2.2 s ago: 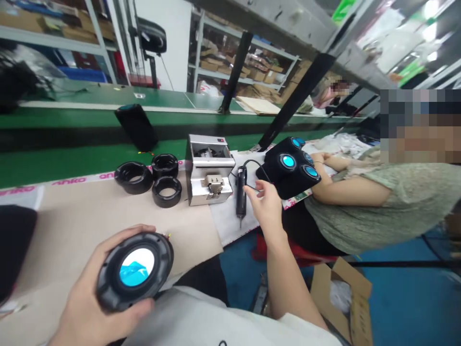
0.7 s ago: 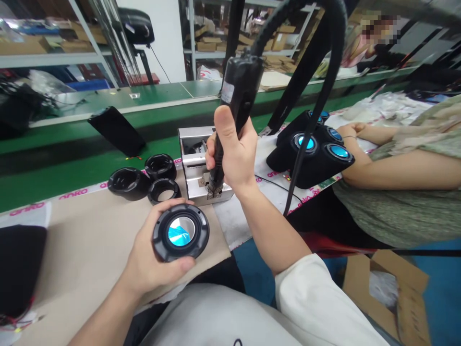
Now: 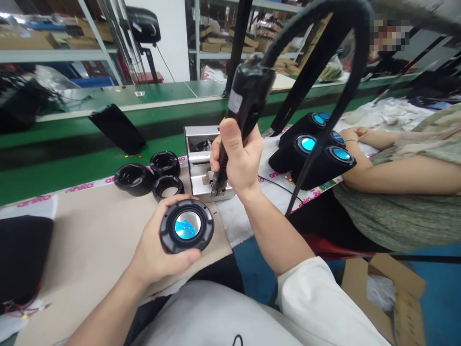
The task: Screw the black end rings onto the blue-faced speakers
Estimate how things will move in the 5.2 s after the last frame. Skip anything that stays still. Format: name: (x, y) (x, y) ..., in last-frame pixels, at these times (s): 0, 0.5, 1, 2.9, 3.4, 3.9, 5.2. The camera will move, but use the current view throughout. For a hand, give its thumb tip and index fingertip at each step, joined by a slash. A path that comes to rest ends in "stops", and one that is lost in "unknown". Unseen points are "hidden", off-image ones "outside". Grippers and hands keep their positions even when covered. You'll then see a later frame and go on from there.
black electric screwdriver: (240, 120) (306, 93) (341, 67) hidden hidden hidden hidden
right hand: (239, 108)/(228, 128) (285, 75)/(258, 105) outside/(348, 11) unknown

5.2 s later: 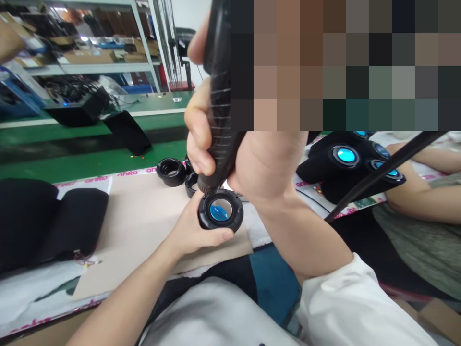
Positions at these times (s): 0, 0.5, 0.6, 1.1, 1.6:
black electric screwdriver: hidden hidden (192, 125) (284, 97) (282, 124)
left hand: (236, 232)/(220, 192) (237, 229)/(225, 197) (237, 229)/(226, 199) (233, 234)/(215, 184) (232, 239)/(222, 191)

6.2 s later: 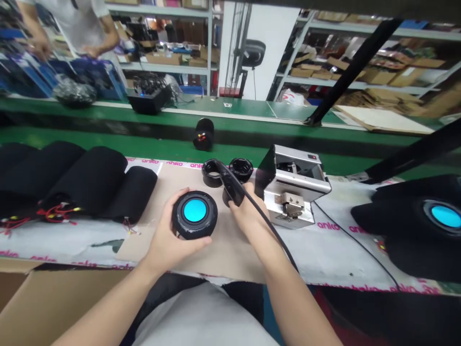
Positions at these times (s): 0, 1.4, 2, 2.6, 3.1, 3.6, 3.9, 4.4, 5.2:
black electric screwdriver: (232, 185) (243, 231) (276, 239) (257, 238) (280, 236) (267, 229) (257, 224) (241, 228) (224, 217)
blue-faced black speaker: (194, 212) (199, 230) (165, 226) (176, 228) (189, 229) (203, 230) (202, 232) (202, 231) (198, 232)
black end ring: hidden hidden (239, 240) (241, 242) (239, 221) (224, 221) (212, 221) (202, 230) (198, 232)
left hand: (212, 234)/(186, 190) (177, 260)/(172, 210) (188, 251)/(163, 202) (196, 247)/(167, 203) (203, 257)/(184, 202) (218, 257)/(193, 204) (220, 257)/(184, 197) (223, 261)/(179, 199) (221, 275)/(181, 196)
right hand: (233, 201)/(236, 191) (208, 254)/(221, 220) (247, 240)/(255, 225) (252, 255)/(249, 238) (242, 242)/(253, 231) unknown

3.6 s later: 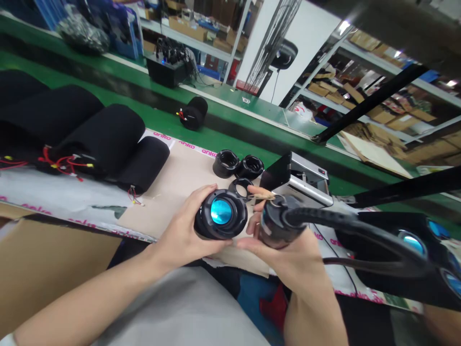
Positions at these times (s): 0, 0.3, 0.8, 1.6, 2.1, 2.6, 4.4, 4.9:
black electric screwdriver: (286, 225) (283, 218) (261, 218) (244, 205) outside (449, 195) hidden hidden
blue-faced black speaker: (220, 213) (219, 215) (220, 214) (217, 214) (214, 214) (267, 222) stops
black end ring: (242, 210) (236, 207) (221, 213) (217, 214) (214, 214) (267, 223) stops
left hand: (228, 240)/(216, 187) (230, 241)/(208, 179) (235, 245)/(204, 179) (231, 256)/(207, 177) (228, 231)/(219, 187) (275, 241)/(275, 198) stops

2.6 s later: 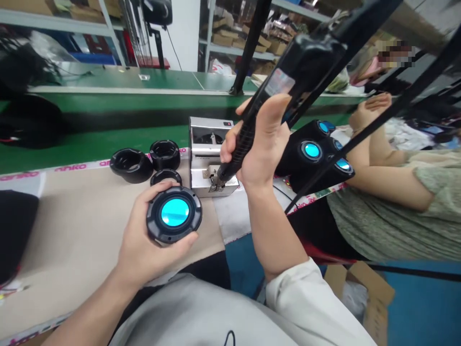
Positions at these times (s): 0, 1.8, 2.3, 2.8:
black electric screwdriver: (270, 101) hidden hidden (307, 100)

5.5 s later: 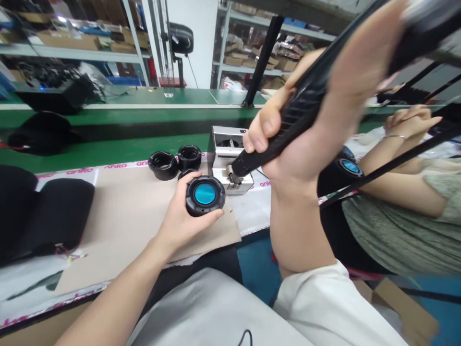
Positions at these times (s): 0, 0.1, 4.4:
black electric screwdriver: (317, 96) (295, 102) (241, 193)
blue-faced black speaker: (205, 195) (205, 197) (108, 141)
blue-faced black speaker: (13, 202) hidden outside
left hand: (220, 209)/(200, 174) (220, 211)/(200, 176) (22, 209)/outside

